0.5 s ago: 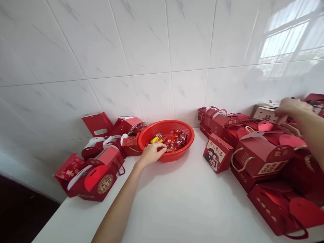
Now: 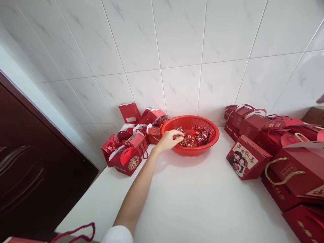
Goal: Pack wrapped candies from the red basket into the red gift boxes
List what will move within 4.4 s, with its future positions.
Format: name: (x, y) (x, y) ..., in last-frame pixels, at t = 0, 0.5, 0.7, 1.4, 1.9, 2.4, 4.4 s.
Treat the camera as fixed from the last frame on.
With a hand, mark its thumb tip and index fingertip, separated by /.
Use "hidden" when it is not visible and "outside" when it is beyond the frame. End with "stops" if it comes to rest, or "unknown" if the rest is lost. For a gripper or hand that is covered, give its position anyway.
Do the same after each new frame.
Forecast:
red gift box with round gold emblem: (127, 159) (127, 159) (127, 159) (152, 162) (183, 168) (186, 174) (193, 172)
left hand: (183, 137)/(185, 137) (125, 143)/(127, 139) (125, 150)/(129, 145) (149, 148)/(150, 145) (175, 150)/(181, 156) (181, 165)/(175, 161) unknown

